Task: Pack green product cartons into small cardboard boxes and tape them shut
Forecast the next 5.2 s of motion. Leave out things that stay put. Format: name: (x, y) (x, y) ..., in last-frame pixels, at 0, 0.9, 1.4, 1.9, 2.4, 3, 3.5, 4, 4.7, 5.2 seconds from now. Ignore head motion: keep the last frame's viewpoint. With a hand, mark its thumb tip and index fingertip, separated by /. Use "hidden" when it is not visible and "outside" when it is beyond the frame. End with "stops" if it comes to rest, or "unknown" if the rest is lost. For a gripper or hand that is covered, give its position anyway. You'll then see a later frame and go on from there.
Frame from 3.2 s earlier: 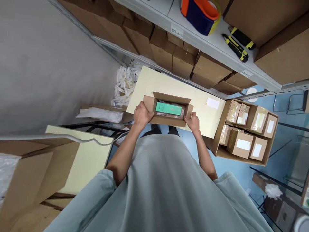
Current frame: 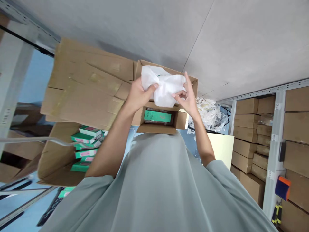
white packing sheet: (163, 86) (157, 113) (153, 115) (158, 115) (165, 118) stops
large white packing sheet: (157, 74) (157, 74) (157, 74) (157, 74) (157, 74) (170, 79) (165, 82) (168, 82) (150, 77) (130, 89)
left hand: (158, 84)/(153, 82) (155, 113)/(154, 112) (152, 117)/(155, 115) (153, 116)/(155, 113) (169, 95)/(172, 92) (170, 88)/(172, 86) (156, 77)/(155, 77) (147, 72)/(146, 74) (150, 77)/(145, 76) (121, 87)/(119, 86)
right hand: (172, 93)/(176, 76) (155, 115)/(154, 111) (156, 116)/(153, 114) (160, 118)/(158, 118) (184, 85)/(184, 84) (174, 85)/(176, 87) (180, 90)/(181, 89) (183, 90)/(182, 82) (165, 99)/(165, 90) (172, 99)/(172, 97)

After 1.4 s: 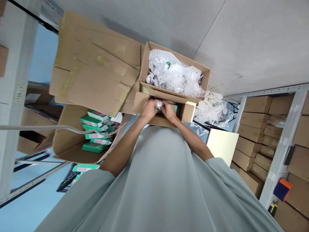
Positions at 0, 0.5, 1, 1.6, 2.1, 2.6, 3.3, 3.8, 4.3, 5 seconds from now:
white packing sheet: (159, 105) (165, 105) (171, 109) (171, 109) (171, 109) (171, 109) (171, 109) (171, 109) (171, 109) hidden
large white packing sheet: (165, 60) (165, 60) (165, 60) (180, 67) (175, 70) (178, 70) (159, 63) (138, 75) (152, 87) (171, 109)
left hand: (158, 107)/(161, 105) (159, 106)/(161, 104) (179, 84)/(182, 82) (180, 78)/(182, 75) (166, 62)/(165, 63) (157, 56)/(156, 58) (159, 62)/(155, 61) (129, 70)/(127, 69) (147, 87)/(144, 82) (167, 113)/(169, 110)
right hand: (162, 107)/(159, 104) (167, 109)/(164, 109) (194, 76)/(194, 74) (186, 74)/(187, 77) (191, 80)/(191, 79) (193, 81)/(193, 72) (174, 89)/(174, 79) (180, 89)/(180, 87) (186, 85)/(189, 79) (177, 109)/(174, 106)

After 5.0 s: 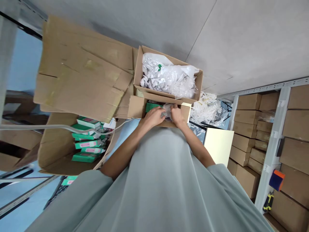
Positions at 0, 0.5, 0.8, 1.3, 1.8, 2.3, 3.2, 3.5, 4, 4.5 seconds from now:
green product carton: (154, 107) (154, 107) (154, 107) (150, 108) (146, 108) (166, 115) (232, 164) hidden hidden hidden
small cardboard box: (159, 111) (159, 111) (159, 111) (159, 111) (159, 111) (176, 124) (231, 173) (232, 172) (232, 170) (229, 169)
large white packing sheet: (167, 111) (165, 109) (164, 109) (163, 111) (161, 111) (176, 123) (223, 168) (225, 167) (226, 167) hidden
right hand: (173, 111)/(170, 108) (170, 114)/(165, 112) (168, 115)/(166, 110) (172, 114)/(169, 113) (186, 115)/(187, 116) (196, 132)/(194, 134) (225, 182)/(222, 181) (223, 175)/(222, 173) (220, 176)/(227, 180) (221, 175)/(220, 174)

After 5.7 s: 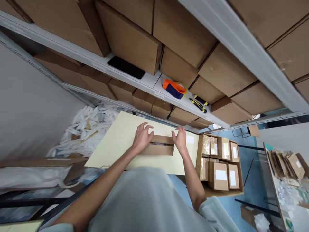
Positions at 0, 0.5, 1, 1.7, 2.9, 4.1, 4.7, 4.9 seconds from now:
orange and blue tape dispenser: (174, 89) (172, 87) (155, 115) (143, 149) (153, 159) (158, 153) (158, 143) (155, 142)
left hand: (153, 131)/(153, 129) (164, 104)/(167, 102) (151, 128)/(151, 125) (119, 150)/(123, 139) (127, 163)/(133, 161) (126, 159)/(135, 159) (138, 145)/(137, 147) (138, 145)/(136, 147)
right hand: (174, 131)/(174, 129) (173, 96)/(174, 89) (154, 123)/(157, 120) (141, 163)/(144, 154) (162, 162)/(161, 164) (165, 165)/(166, 162) (160, 147)/(165, 149) (157, 146)/(165, 148)

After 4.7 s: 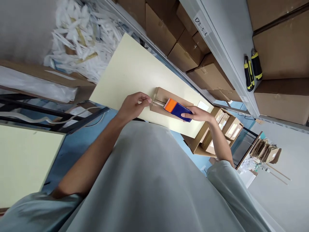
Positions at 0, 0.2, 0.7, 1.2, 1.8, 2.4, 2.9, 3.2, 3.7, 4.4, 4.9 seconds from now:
small cardboard box: (171, 104) (171, 104) (171, 104) (171, 104) (171, 104) (172, 107) (171, 106) (169, 106) (170, 106) (171, 106) (175, 112)
orange and blue tape dispenser: (178, 110) (176, 108) (173, 108) (173, 108) (173, 109) (183, 115) (206, 124) (206, 125) (199, 119) (199, 118) (230, 72)
left hand: (151, 101)/(150, 102) (151, 99)/(149, 101) (149, 97)/(146, 99) (149, 97)/(145, 99) (152, 98)/(150, 96) (154, 98)/(155, 98) (154, 98)/(152, 95) (153, 98)/(151, 95) (155, 99)/(154, 98) (155, 96)/(153, 94) (227, 85)/(233, 78)
right hand: (179, 116)/(182, 117) (177, 114)/(182, 116) (172, 114)/(179, 116) (173, 113)/(179, 116) (171, 114)/(180, 116) (181, 122)/(188, 124) (209, 132)/(209, 133) (211, 131)/(208, 132) (198, 125)/(199, 126) (197, 122)/(197, 121) (228, 87)/(228, 80)

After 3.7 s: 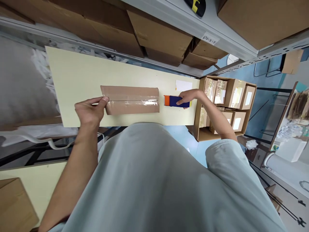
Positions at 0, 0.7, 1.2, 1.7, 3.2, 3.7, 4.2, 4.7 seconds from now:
small cardboard box: (131, 101) (131, 100) (110, 105) (110, 105) (124, 99) (108, 93) (100, 98) (100, 98)
orange and blue tape dispenser: (177, 101) (179, 99) outside outside outside outside outside outside
left hand: (107, 100)/(106, 99) (105, 97)/(103, 96) (99, 6)/outside (62, 13)/outside (100, 101)/(104, 91) (89, 106)/(89, 95) outside (95, 113)/(96, 100)
right hand: (174, 109)/(180, 108) (175, 106)/(178, 104) (127, 16)/(136, 6) outside (152, 103)/(156, 101) (130, 111)/(139, 108) outside outside

